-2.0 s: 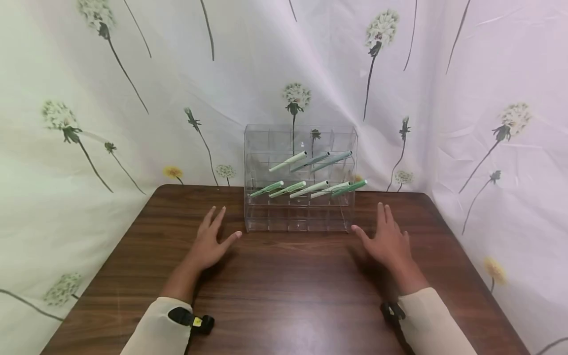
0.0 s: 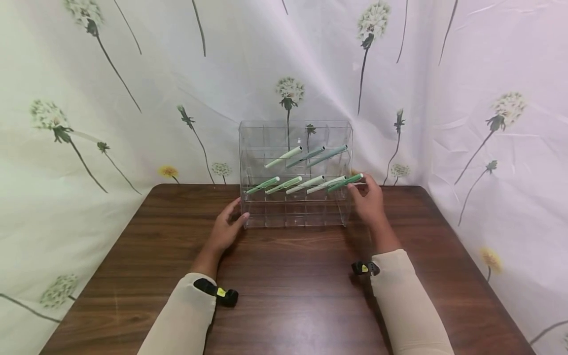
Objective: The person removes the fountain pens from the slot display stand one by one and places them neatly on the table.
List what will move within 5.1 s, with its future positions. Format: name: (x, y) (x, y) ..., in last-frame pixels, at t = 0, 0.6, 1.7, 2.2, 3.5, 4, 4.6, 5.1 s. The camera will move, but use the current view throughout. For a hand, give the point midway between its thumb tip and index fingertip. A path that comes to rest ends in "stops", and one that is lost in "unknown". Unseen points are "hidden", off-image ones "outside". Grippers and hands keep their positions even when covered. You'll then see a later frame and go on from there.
green fountain pen: (345, 182) (346, 183) (357, 178) (365, 178) (336, 202) (304, 229) (274, 247) (259, 257)
right hand: (340, 180) (341, 180) (351, 175) (362, 172) (327, 185) (293, 211) (261, 231) (246, 240)

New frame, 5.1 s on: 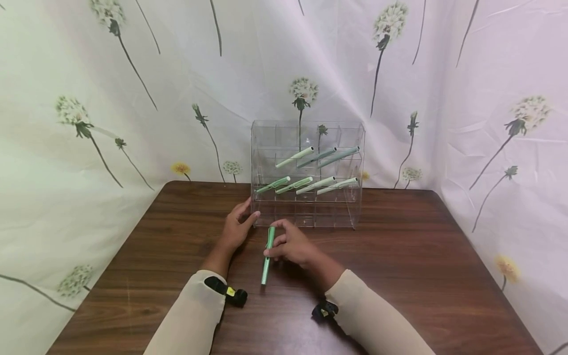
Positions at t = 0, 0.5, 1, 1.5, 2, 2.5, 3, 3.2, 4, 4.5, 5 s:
green fountain pen: (268, 255) (263, 259) (260, 261) stops
right hand: (256, 239) (251, 242) (247, 245) (247, 249) (247, 249) (247, 247) (258, 244) (265, 242) (303, 227) (321, 214) (338, 193)

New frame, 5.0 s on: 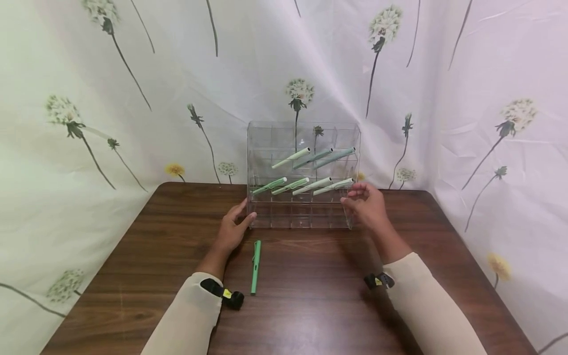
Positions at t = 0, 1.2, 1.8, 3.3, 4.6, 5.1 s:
pale mint fountain pen: (333, 186) (334, 186) (333, 187) (353, 182) (332, 216) (313, 231)
right hand: (334, 194) (328, 184) (325, 184) (342, 182) (328, 199) (304, 212)

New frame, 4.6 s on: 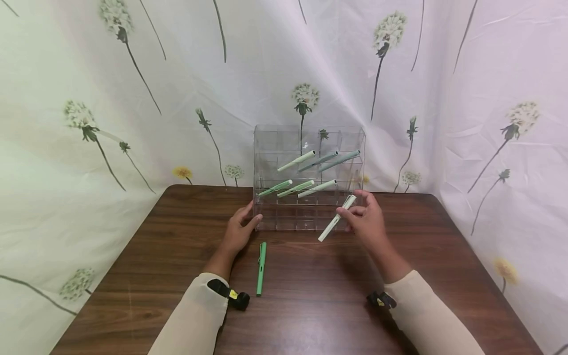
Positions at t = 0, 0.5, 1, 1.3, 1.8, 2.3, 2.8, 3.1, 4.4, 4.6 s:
pale mint fountain pen: (337, 218) (318, 232) (301, 246) (295, 249) (284, 258) (276, 265) (273, 268) stops
right hand: (333, 201) (310, 214) (290, 228) (283, 232) (272, 242) (264, 248) (262, 252) (261, 253) (263, 249) (266, 248)

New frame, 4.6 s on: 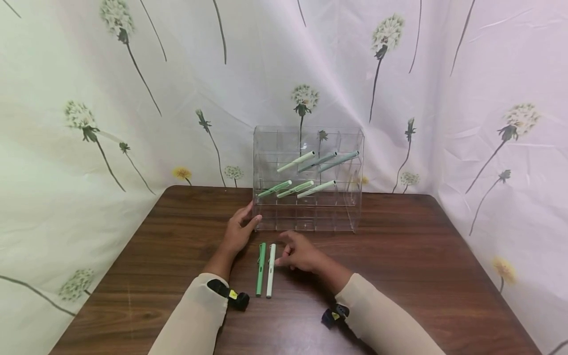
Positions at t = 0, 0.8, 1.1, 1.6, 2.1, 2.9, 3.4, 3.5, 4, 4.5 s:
right hand: (266, 248) (280, 241) (287, 231) (305, 210) (320, 194) (314, 187) (309, 189) stops

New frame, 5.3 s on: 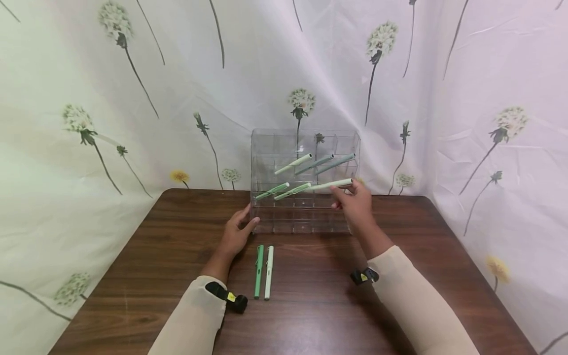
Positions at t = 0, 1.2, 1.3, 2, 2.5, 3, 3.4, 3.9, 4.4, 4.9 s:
pale mint fountain pen: (333, 184) (318, 223) (317, 228) (306, 249) (296, 255) (285, 265) (282, 268) (279, 271) stops
right hand: (321, 186) (308, 221) (306, 223) (287, 225) (280, 232) (272, 244) (269, 249) (267, 253) stops

